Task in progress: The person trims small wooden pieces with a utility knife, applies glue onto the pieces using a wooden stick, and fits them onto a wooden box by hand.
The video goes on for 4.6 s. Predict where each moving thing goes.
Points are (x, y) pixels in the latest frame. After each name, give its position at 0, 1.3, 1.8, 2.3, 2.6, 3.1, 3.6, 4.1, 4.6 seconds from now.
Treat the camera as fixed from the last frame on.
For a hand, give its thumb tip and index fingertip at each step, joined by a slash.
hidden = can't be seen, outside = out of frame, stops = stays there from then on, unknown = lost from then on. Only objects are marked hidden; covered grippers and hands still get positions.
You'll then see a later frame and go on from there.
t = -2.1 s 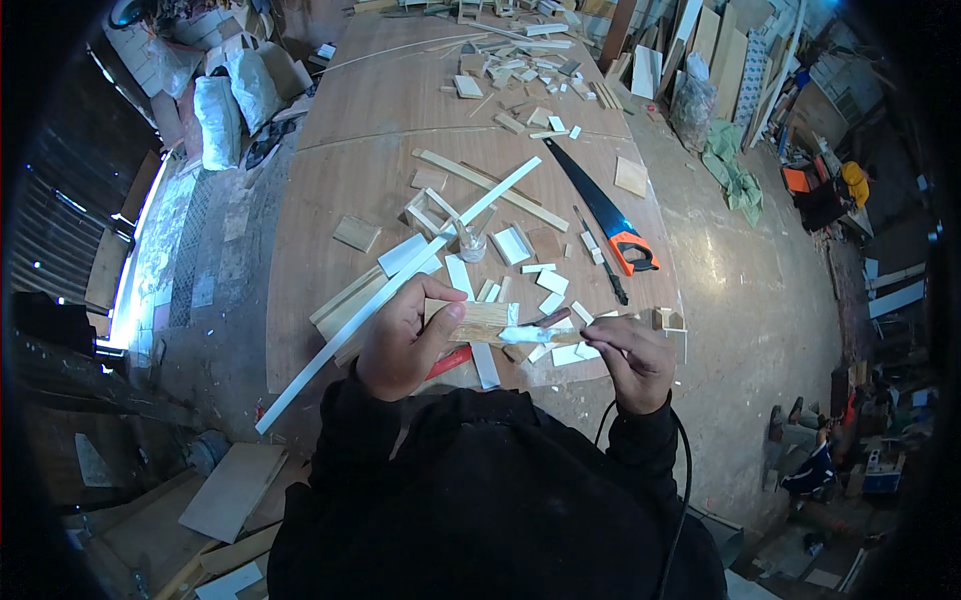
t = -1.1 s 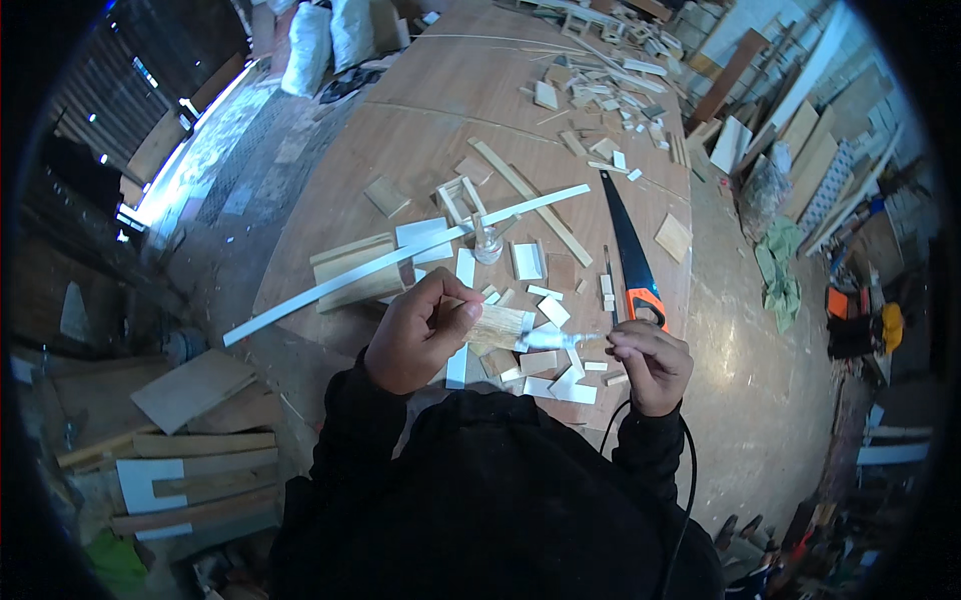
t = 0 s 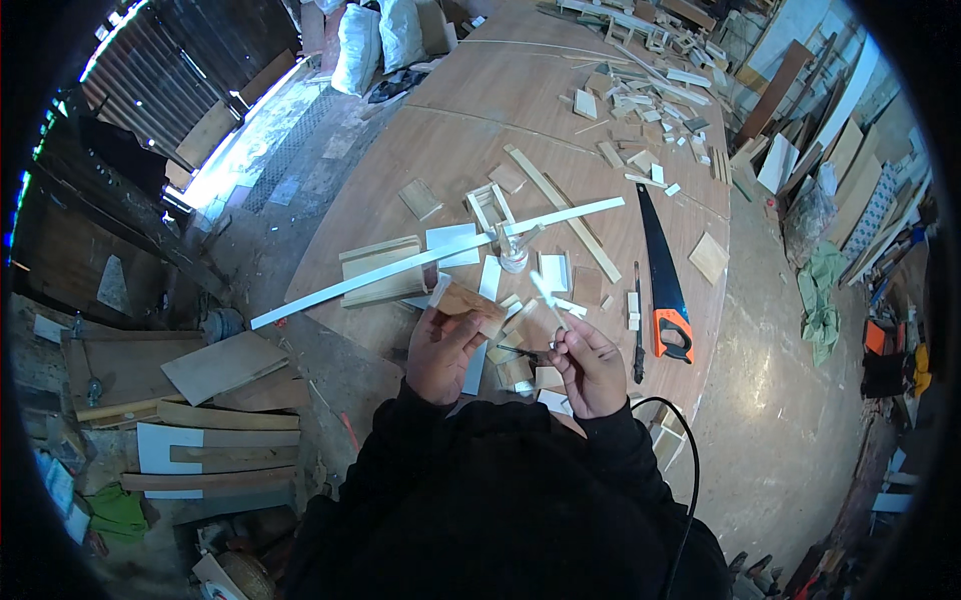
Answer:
small wooden panel with one white face: (468, 306) (491, 306) (493, 311) (463, 296) stops
wooden glue stick: (551, 303) (591, 276) (593, 288) (536, 337) (553, 317) (533, 336) (543, 320) (546, 313) (531, 336)
left hand: (470, 317)/(466, 290) (491, 320)/(498, 309) (491, 321)/(498, 312) (452, 309)/(467, 300) (453, 308)/(468, 297) (451, 309)/(465, 299) (453, 308)/(467, 297) (453, 309)/(466, 299) (454, 315)/(467, 306)
right hand: (577, 334)/(562, 321) (578, 322)/(563, 314) (575, 314)/(573, 305) (572, 351)/(563, 344) (585, 336)/(578, 330) (570, 347)/(565, 341) (571, 340)/(568, 330) (580, 331)/(577, 322) (568, 341)/(565, 333)

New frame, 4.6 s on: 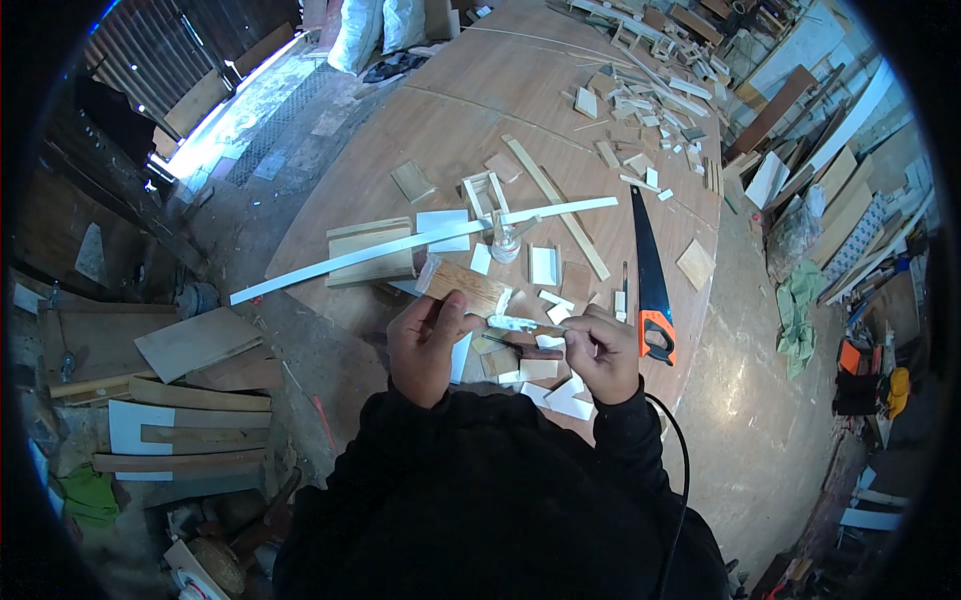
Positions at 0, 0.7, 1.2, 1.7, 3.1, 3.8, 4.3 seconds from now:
small wooden panel with one white face: (464, 288) (466, 290) (463, 290) (465, 288) (339, 339) (332, 320) (409, 359)
wooden glue stick: (530, 327) (541, 315) (543, 310) (536, 315) (526, 241) (522, 237) hidden
left hand: (455, 301)/(467, 292) (456, 298)/(470, 290) (454, 301)/(466, 290) (455, 298)/(467, 288) (324, 347)/(334, 345) (316, 328)/(325, 326) (404, 365)/(411, 355)
right hand: (568, 334)/(565, 326) (571, 331)/(567, 320) (581, 321)/(577, 314) (568, 329)/(565, 324) (535, 235)/(543, 237) (530, 234)/(535, 234) (449, 366)/(449, 349)

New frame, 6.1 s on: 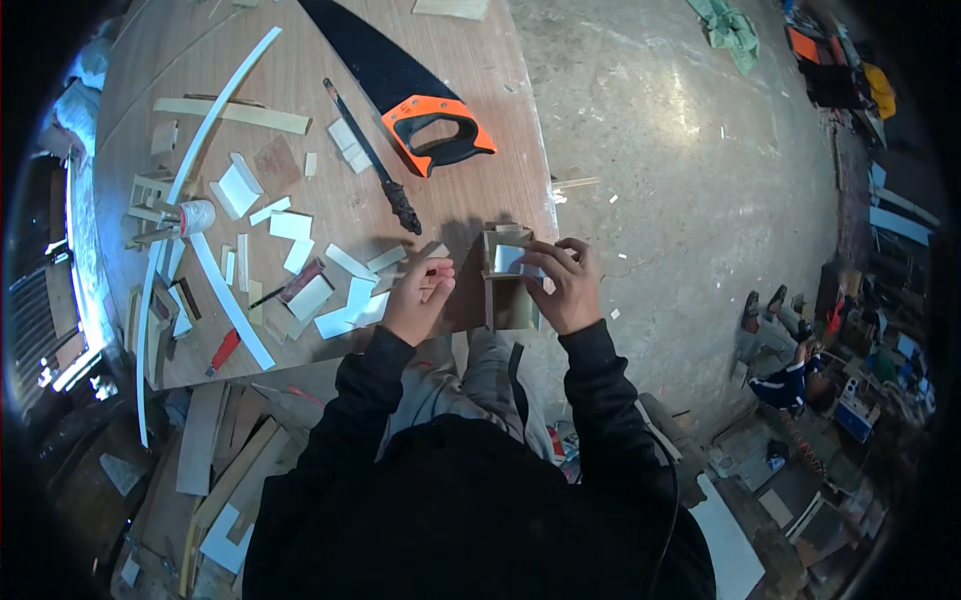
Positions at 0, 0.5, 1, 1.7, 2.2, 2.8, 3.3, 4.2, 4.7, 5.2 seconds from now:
small open wooden box: (509, 279) (509, 279) (509, 279) (509, 279) (509, 279) (516, 267) (523, 253) (523, 253) (524, 270) (519, 276)
small narrow wooden block: (431, 252) (431, 252) (431, 252) (431, 252) (431, 252) (431, 252) (431, 252) (540, 274) (566, 261) (555, 260)
left hand: (451, 280)/(450, 265) (459, 271)/(453, 257) (466, 264)/(461, 253) (468, 266)/(464, 260) (468, 277)/(465, 270) (470, 276)/(467, 265) (459, 269)/(458, 261) (521, 282)/(536, 256) (520, 265)/(515, 233) (516, 265)/(510, 245)
right hand: (534, 279)/(529, 259) (530, 277)/(520, 262) (525, 279)/(523, 265) (562, 259)/(559, 249) (550, 264)/(546, 255) (541, 266)/(542, 251) (558, 267)/(548, 256) (565, 285)/(565, 251) (572, 273)/(582, 257) (564, 271)/(571, 255)

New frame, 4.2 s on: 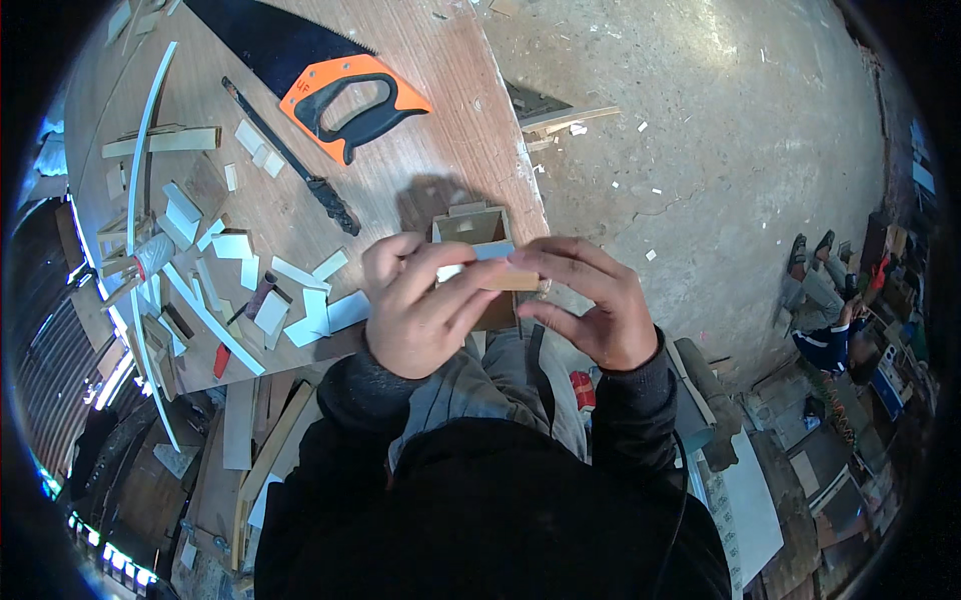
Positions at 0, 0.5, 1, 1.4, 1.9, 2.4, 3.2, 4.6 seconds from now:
small wooden panel with one white face: (455, 271) (484, 259) (486, 260) (487, 260) (489, 259) (490, 259) (489, 258) (463, 273)
small open wooden box: (478, 255) (487, 270) (487, 272) (487, 273) (486, 273) (486, 274) (485, 274) (475, 282)
small narrow wooden block: (506, 279) (556, 243) (542, 241) (540, 242) (541, 247) (541, 253) (587, 240) (465, 153)
left hand: (477, 295)/(490, 264) (484, 260)/(470, 221) (482, 258)/(469, 234) (482, 259)/(473, 247) (481, 259)/(472, 247) (481, 259)/(470, 247) (470, 250)/(463, 239) (431, 254)/(431, 244)
right hand: (536, 303)/(530, 258) (565, 261)/(577, 239) (552, 258)/(562, 236) (549, 260)/(561, 237) (552, 264)/(559, 239) (554, 268)/(559, 244) (597, 249)/(594, 234) (557, 229)/(554, 217)

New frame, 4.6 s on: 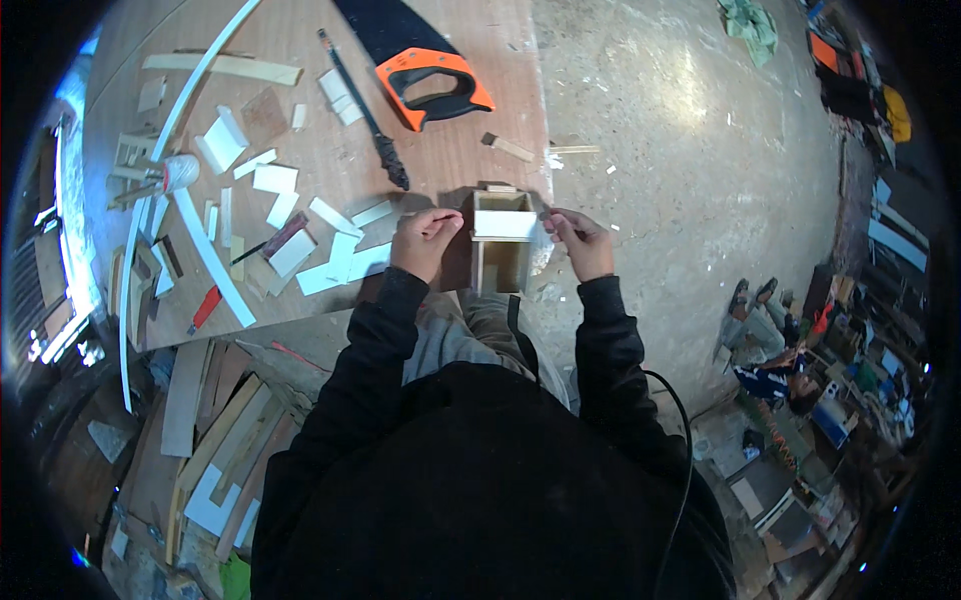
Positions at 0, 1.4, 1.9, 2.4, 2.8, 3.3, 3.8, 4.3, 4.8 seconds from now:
left hand: (458, 222)/(457, 216) (457, 252)/(451, 242) (444, 249)/(443, 239) (431, 231)/(432, 216) (438, 246)/(436, 227) (457, 253)/(447, 227) (470, 255)/(446, 230) stops
right hand: (558, 218)/(554, 211) (534, 251)/(524, 232) (531, 241)/(517, 226) (514, 222)/(507, 209) (517, 233)/(510, 221) (523, 239)/(518, 222) stops

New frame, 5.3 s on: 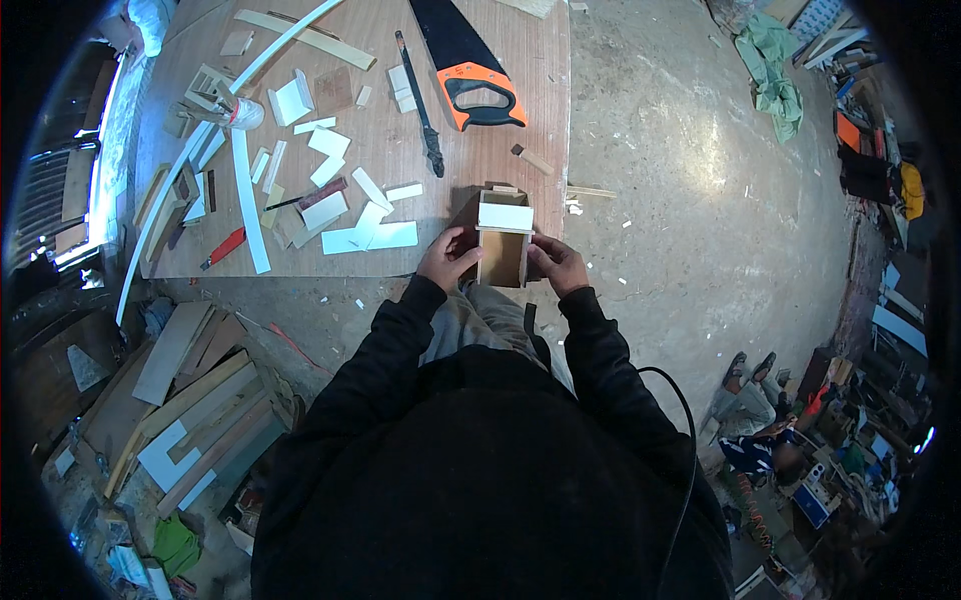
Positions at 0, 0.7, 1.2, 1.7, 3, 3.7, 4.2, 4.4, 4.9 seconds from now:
short flat white wooden strip: (369, 238) (369, 238) (369, 238) (370, 236) (350, 279) (480, 300) (478, 294) (479, 293) (479, 286)
left hand: (479, 252)/(463, 231) (479, 252)/(462, 230) (430, 239)/(433, 228) (366, 263)/(358, 242) (334, 297)/(333, 266) (450, 293)/(456, 282) (442, 301)/(444, 288) (452, 304)/(448, 288) (455, 294)/(447, 280)
right hand: (531, 248)/(531, 240) (531, 249)/(531, 240) (567, 243)/(561, 237) (599, 254)/(591, 245) (392, 292)/(386, 258) (526, 316)/(534, 310) (525, 295)/(530, 288) stops

